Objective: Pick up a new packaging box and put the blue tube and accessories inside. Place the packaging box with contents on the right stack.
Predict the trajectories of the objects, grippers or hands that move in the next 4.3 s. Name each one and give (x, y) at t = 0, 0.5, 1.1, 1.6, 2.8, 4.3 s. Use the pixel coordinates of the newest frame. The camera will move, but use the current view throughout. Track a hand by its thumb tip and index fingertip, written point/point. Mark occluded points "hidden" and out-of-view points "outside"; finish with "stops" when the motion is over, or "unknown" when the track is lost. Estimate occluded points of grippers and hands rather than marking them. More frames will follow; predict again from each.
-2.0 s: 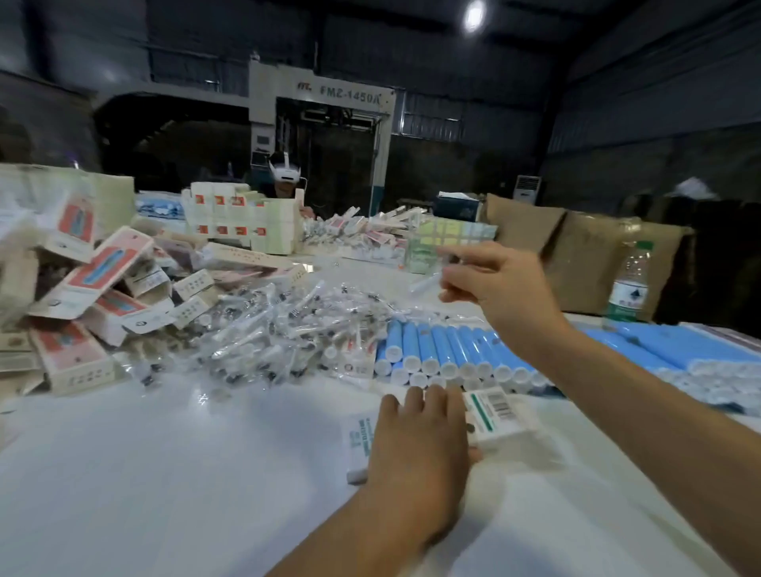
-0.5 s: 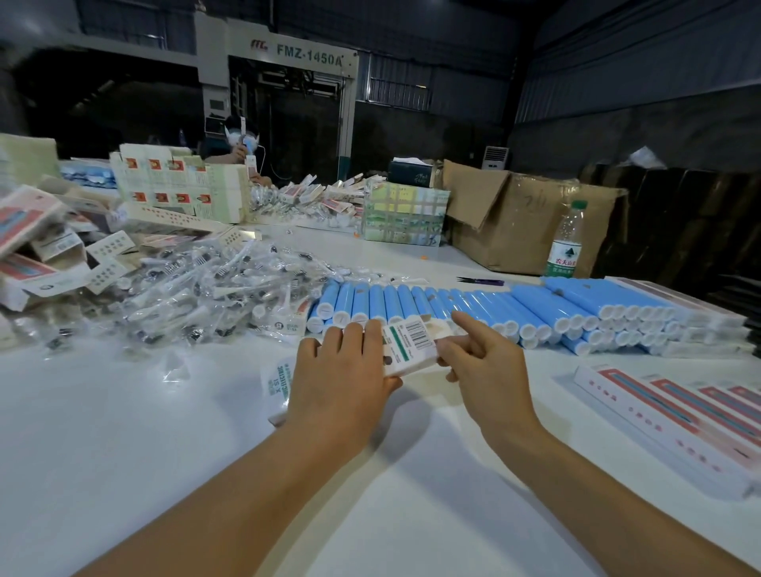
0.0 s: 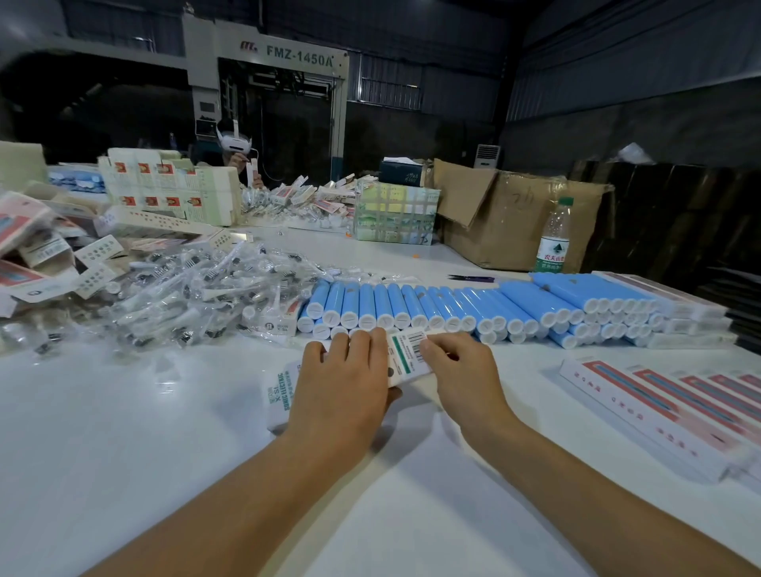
white and red packaging box: (351, 374) (361, 369) (355, 369) (355, 367) (340, 374) (631, 428)
left hand: (397, 388)/(368, 326) (414, 361)/(382, 299) (404, 370)/(378, 307) (397, 377)/(373, 313) (395, 372)/(365, 308) (340, 340)/(355, 353)
right hand: (421, 336)/(411, 354) (427, 321)/(408, 323) (430, 318)/(399, 330) (430, 326)/(410, 318) (422, 344)/(423, 359) (637, 425)/(625, 388)

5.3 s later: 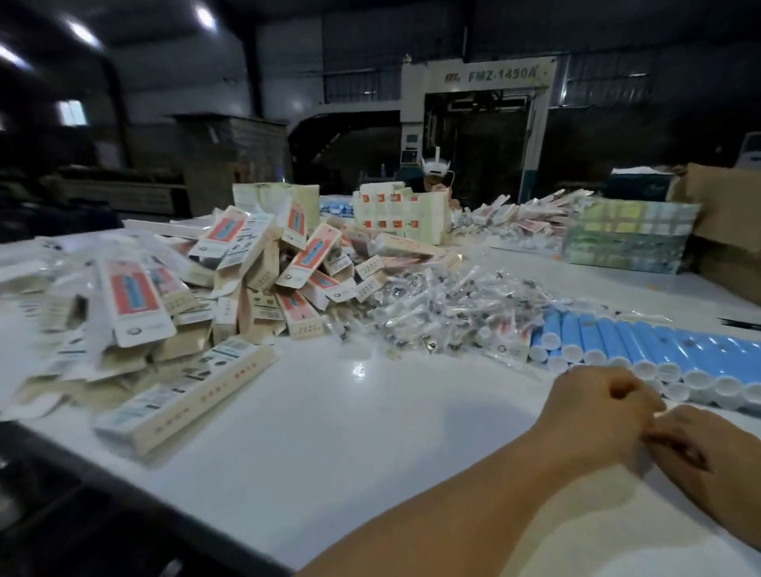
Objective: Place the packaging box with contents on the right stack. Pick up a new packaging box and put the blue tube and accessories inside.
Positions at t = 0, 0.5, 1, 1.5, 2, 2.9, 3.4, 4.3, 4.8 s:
white and red packaging box: (190, 395) (313, 396) (439, 397) (569, 398) (573, 426) (567, 412) (586, 415) (604, 432) (594, 430)

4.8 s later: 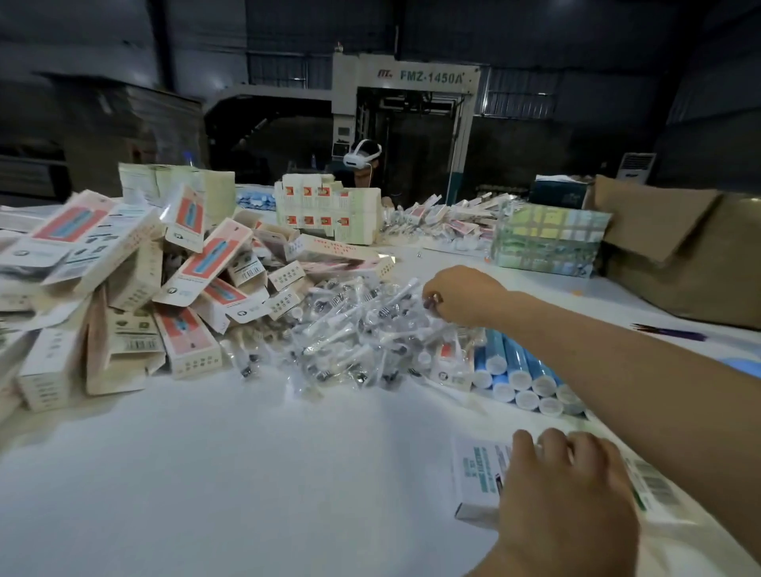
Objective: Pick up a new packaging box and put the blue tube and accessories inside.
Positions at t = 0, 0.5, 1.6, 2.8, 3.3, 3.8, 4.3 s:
white and red packaging box: (566, 488) (552, 480) (617, 488) (584, 493) (609, 497) (590, 496) (592, 494)
brush head in clear wrapper: (421, 305) (554, 245) hidden hidden hidden hidden hidden
right hand: (435, 301)/(428, 305) (548, 241)/(560, 188) (755, 452)/outside (700, 468)/(681, 438) (745, 434)/outside (697, 461)/(667, 436) (708, 460)/(666, 430)

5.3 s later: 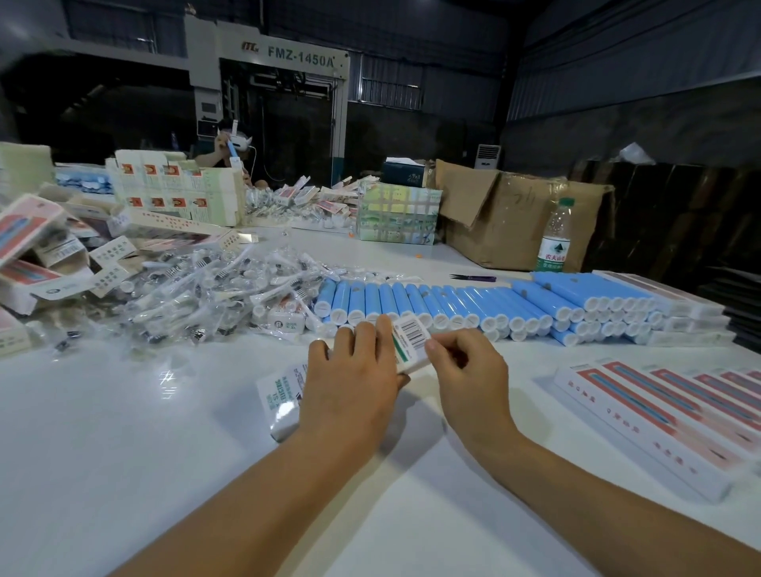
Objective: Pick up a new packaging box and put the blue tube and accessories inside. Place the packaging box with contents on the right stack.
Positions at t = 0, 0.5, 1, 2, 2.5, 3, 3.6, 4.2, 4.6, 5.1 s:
white and red packaging box: (345, 374) (350, 386) (364, 341) (660, 430) (617, 413) stops
white and red packaging box: hidden hidden hidden hidden hidden outside hidden hidden (385, 365) (354, 369)
left hand: (401, 379)/(370, 316) (395, 414)/(374, 350) (342, 283)/(370, 291) (369, 348)/(375, 351) (401, 378)/(411, 397) unknown
right hand: (430, 342)/(426, 349) (424, 346)/(418, 341) (371, 363)/(377, 301) (634, 398)/(626, 380) (424, 378)/(420, 392) unknown

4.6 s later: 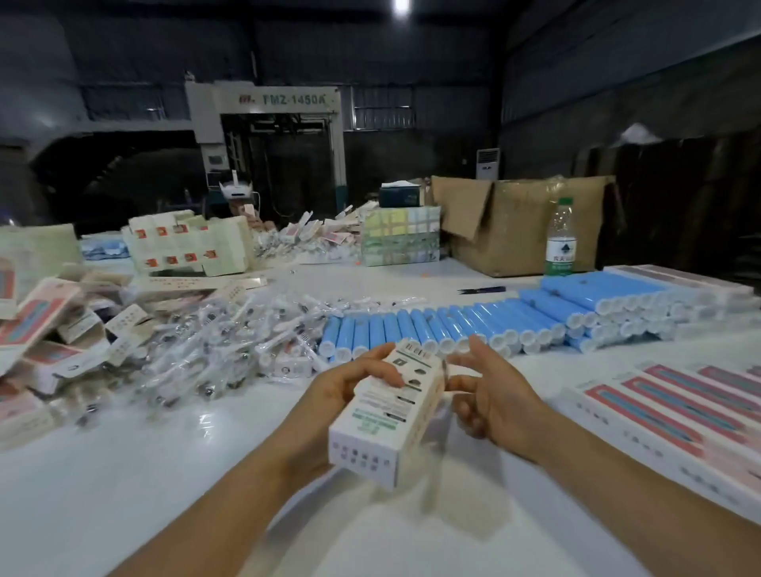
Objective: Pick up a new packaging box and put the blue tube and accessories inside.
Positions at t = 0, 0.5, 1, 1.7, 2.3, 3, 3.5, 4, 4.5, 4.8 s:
white and red packaging box: (390, 410) (365, 413) (339, 445) (349, 435) (335, 421) (342, 431) (343, 433) (343, 435) (341, 431) (348, 426)
blue tube: hidden hidden hidden (547, 313) (478, 344) hidden hidden hidden hidden hidden
brush head in clear wrapper: hidden hidden hidden hidden hidden hidden (302, 332) (358, 323) (436, 372) hidden
left hand: (405, 413)/(410, 393) (383, 409)/(361, 346) (396, 478)/(374, 403) (408, 474)/(376, 410) (405, 406)/(377, 348) (413, 410)/(380, 354) unknown
right hand: (458, 341)/(438, 370) (436, 384)/(435, 389) (476, 328)/(477, 340) (539, 314)/(543, 311) (467, 340)/(536, 294) (469, 350)/(452, 356) (308, 343)/(295, 306) (345, 309)/(341, 290) (448, 358)/(450, 353) (432, 357)/(414, 354)

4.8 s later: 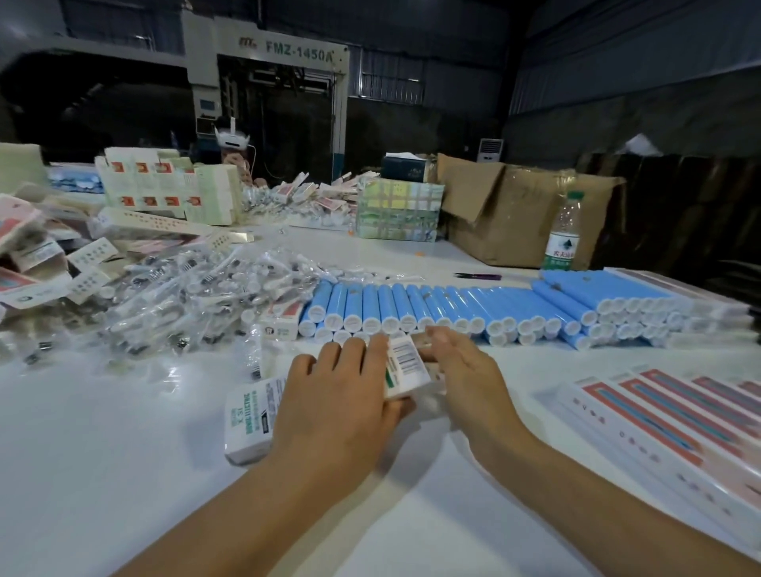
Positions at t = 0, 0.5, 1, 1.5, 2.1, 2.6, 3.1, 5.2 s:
white and red packaging box: (329, 396) (310, 387) (323, 395) (325, 401) (339, 398) (338, 397) (340, 394) (363, 402)
left hand: (413, 388)/(383, 317) (387, 368)/(354, 303) (391, 413)/(361, 347) (394, 415)/(359, 352) (409, 402)/(373, 343) (392, 415)/(366, 346) (407, 405)/(372, 340) (322, 317)/(362, 341)
right hand: (428, 332)/(409, 328) (424, 357)/(420, 338) (410, 372)/(423, 319) (407, 370)/(392, 361) (411, 366)/(402, 361) (437, 343)/(398, 359) (429, 349)/(406, 342) (347, 405)/(352, 339)

